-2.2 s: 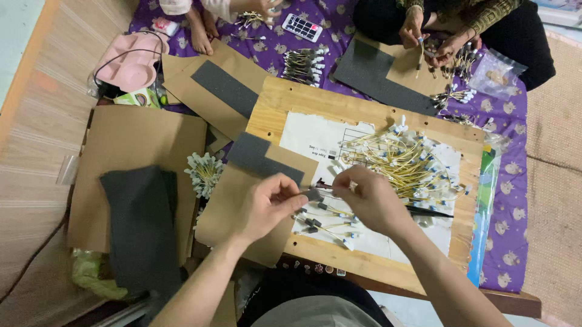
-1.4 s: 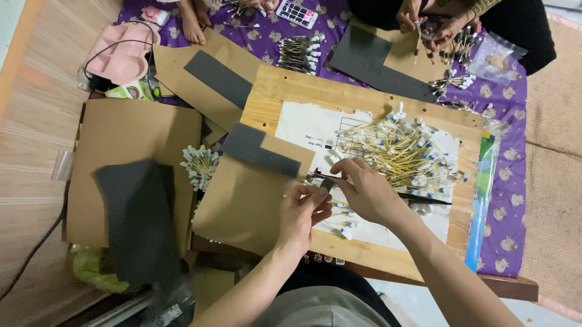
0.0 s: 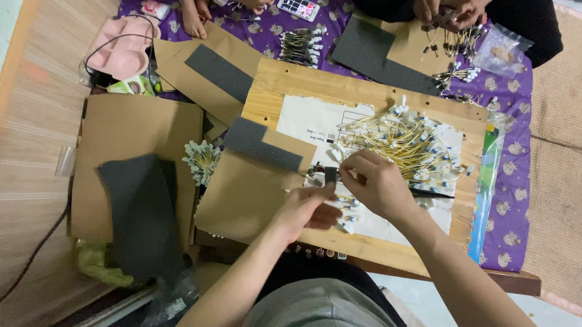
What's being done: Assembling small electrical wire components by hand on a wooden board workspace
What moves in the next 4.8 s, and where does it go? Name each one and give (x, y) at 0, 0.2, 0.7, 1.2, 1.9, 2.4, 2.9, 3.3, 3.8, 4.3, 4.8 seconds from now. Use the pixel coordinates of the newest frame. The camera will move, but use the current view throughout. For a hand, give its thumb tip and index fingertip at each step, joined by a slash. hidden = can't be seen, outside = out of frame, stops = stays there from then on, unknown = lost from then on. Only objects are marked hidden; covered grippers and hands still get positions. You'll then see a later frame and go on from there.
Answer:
yellow wire with white connectors: (340, 177) (343, 177) (338, 186) (334, 199) hidden hidden hidden hidden hidden hidden hidden
yellow wire with white connectors: hidden hidden hidden hidden hidden (383, 115) (332, 163) (337, 173) (339, 175) (344, 173) (343, 168)
yellow wire with white connectors: hidden hidden hidden hidden hidden hidden (354, 166) (365, 175) (366, 173) (364, 169) (358, 155)
small dark foam piece: (330, 176) (332, 174) (330, 185) (327, 200) hidden hidden hidden hidden hidden hidden hidden
small dark foam piece: hidden hidden hidden hidden hidden hidden hidden (316, 181) (330, 177) (335, 173) (334, 167)
left hand: (334, 185)/(336, 198) (308, 161)/(335, 178) (321, 184)/(321, 156) (324, 207)/(322, 159) (257, 140)/(266, 128) (261, 145)/(264, 135) (259, 154)/(249, 142) (311, 188)/(305, 187) (329, 182)/(321, 188) (330, 184)/(332, 196) (307, 155)/(339, 168)
right hand: (343, 173)/(342, 171) (342, 186)/(343, 183) (345, 189)/(342, 190) (334, 200)/(338, 201) (374, 125)/(378, 125) (390, 116)/(386, 123) (338, 169)/(341, 167) (343, 173)/(346, 169) (343, 176)/(344, 168) (344, 172)/(347, 169) (348, 162)/(350, 163)

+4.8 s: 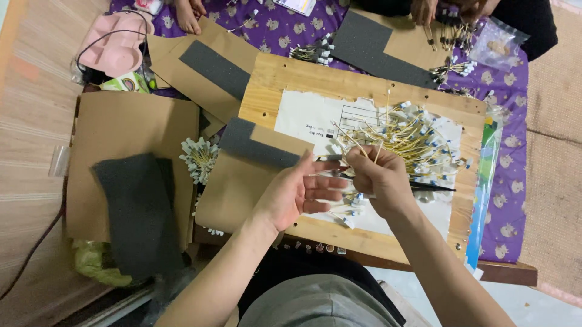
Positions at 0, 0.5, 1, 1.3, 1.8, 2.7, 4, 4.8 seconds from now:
yellow wire with white connectors: (344, 163) (336, 167) (338, 171) (332, 180) (326, 194) hidden hidden hidden
yellow wire with white connectors: (359, 151) (357, 154) (359, 160) (354, 166) (375, 153) (335, 168) stops
small dark foam piece: hidden hidden hidden hidden hidden hidden (316, 175) (332, 173)
left hand: (308, 151)/(340, 164) (332, 175)/(325, 156) (330, 181)/(320, 135) (333, 187)/(334, 158) (305, 189)/(305, 189) (250, 148)/(236, 133) (311, 181)/(304, 175) (335, 165)/(329, 173)
right hand: (348, 157)/(351, 158) (341, 165)/(346, 166) (345, 170)/(352, 173) (338, 178)/(345, 184) (379, 164)/(385, 182) (336, 173)/(334, 166) (347, 174)/(335, 164) (344, 175)/(334, 165)

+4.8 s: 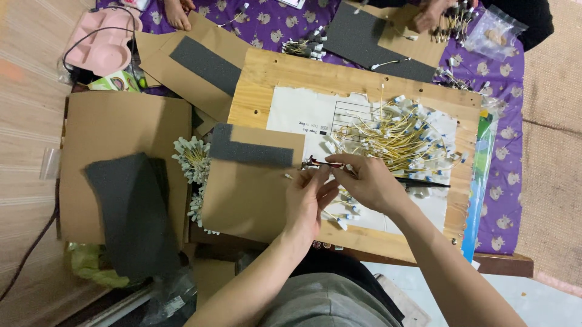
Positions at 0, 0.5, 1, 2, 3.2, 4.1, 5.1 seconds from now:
yellow wire with white connectors: (331, 167) (338, 176) (332, 175) (330, 191) hidden hidden hidden
yellow wire with white connectors: hidden hidden hidden hidden (330, 166) (330, 168) (326, 185)
small dark foam piece: (325, 173) (326, 172) (322, 174) (310, 187) hidden hidden hidden
small dark foam piece: hidden hidden hidden hidden (281, 154) (324, 168) (314, 179)
left hand: (328, 164)/(322, 172) (297, 156)/(325, 163) (320, 183)/(313, 154) (311, 198)/(312, 195) (274, 160)/(262, 155) (328, 166)/(317, 172) (292, 166)/(299, 141)
right hand: (337, 174)/(327, 164) (337, 180)/(335, 174) (337, 184)/(335, 178) (383, 180)/(388, 143) (336, 170)/(327, 161) (337, 167)/(332, 161) (325, 186)/(324, 189)

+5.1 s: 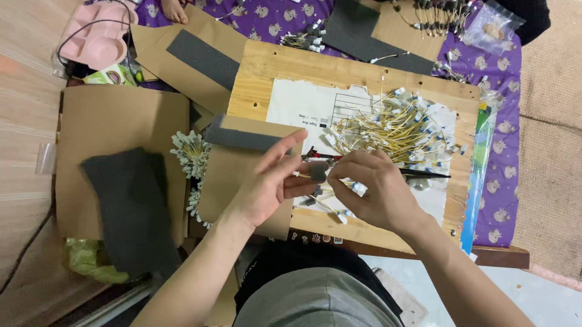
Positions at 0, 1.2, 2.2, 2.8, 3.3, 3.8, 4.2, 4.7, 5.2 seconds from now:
yellow wire with white connectors: hidden hidden hidden (365, 114) (393, 50) (321, 157) (331, 161) (332, 162) (334, 168)
small dark foam piece: hidden hidden hidden hidden hidden (281, 148) (326, 169) (326, 162) (324, 165)
left hand: (297, 157)/(303, 132) (272, 158)/(274, 154) (223, 144)/(222, 129) (221, 143)/(204, 127) (221, 140)/(202, 118) (277, 156)/(266, 157) (323, 175)/(315, 178) (330, 157)/(319, 168) (305, 148)/(330, 160)
right hand: (330, 177)/(329, 180) (368, 128)/(370, 126) (376, 106)/(383, 98) (362, 116)/(369, 111) (401, 57)/(401, 53) (331, 157)/(329, 153) (338, 163)/(335, 154) (342, 164)/(337, 157) (333, 170)/(337, 168)

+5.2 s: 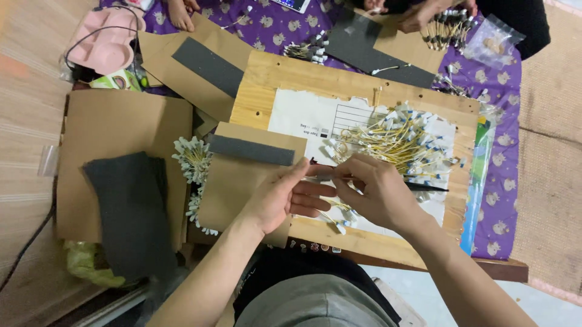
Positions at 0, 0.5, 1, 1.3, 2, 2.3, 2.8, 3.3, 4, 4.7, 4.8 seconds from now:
yellow wire with white connectors: (335, 178) (331, 187) (332, 197) (325, 192) hidden hidden hidden hidden hidden hidden hidden
yellow wire with white connectors: hidden hidden hidden hidden hidden hidden (406, 145) (375, 150) (330, 168) stops
small dark foam piece: (325, 175) (322, 181) (328, 196) hidden hidden hidden hidden hidden hidden hidden hidden
small dark foam piece: hidden hidden hidden hidden hidden hidden hidden (277, 158) (318, 178) (324, 171) (325, 169)
left hand: (307, 158)/(331, 170) (304, 167)/(316, 161) (332, 205)/(332, 167) (333, 195)/(341, 189) (266, 150)/(267, 148) (255, 148)/(257, 126) (288, 172)/(292, 157) (274, 170)/(279, 157) (315, 184)/(311, 182) (327, 164)/(320, 171) (330, 162)/(325, 175)
right hand: (334, 181)/(337, 178) (332, 188)/(332, 186) (339, 201)/(337, 204) (415, 148)/(407, 144) (399, 158)/(402, 157) (417, 171)/(406, 175) (417, 138)/(406, 142) (378, 145)/(372, 146) (344, 176)/(335, 164) stops

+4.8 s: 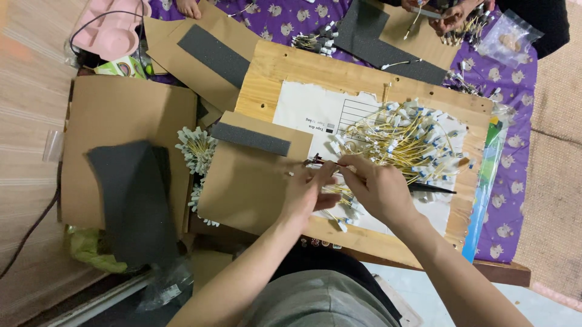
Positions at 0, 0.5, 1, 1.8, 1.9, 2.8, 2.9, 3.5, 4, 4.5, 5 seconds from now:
yellow wire with white connectors: (335, 169) (341, 171) (335, 176) (324, 197) (324, 199) hidden hidden hidden hidden hidden hidden
yellow wire with white connectors: hidden hidden hidden (397, 224) (397, 218) (324, 161) (323, 162) (330, 164) (333, 165) (331, 166) (337, 178)
small dark foam piece: hidden hidden hidden hidden hidden (283, 159) (282, 160) (315, 174) (328, 169) (325, 168) (327, 173)
left hand: (334, 159)/(329, 172) (307, 150)/(336, 163) (306, 160)/(317, 145) (324, 200)/(318, 188) (320, 199)/(312, 188) (278, 162)/(275, 164) (291, 165)/(275, 163) (313, 181)/(304, 176) (328, 175)/(323, 176) (331, 165)/(321, 168) (305, 154)/(330, 165)
right hand: (348, 171)/(341, 164) (345, 179)/(343, 171) (344, 186)/(340, 178) (372, 193)/(349, 179) (394, 214)/(367, 191) (323, 162)/(320, 158) (323, 162)/(321, 159) (340, 171)/(335, 162) (340, 169)/(334, 160) (340, 167)/(336, 160) (339, 180)/(342, 179)

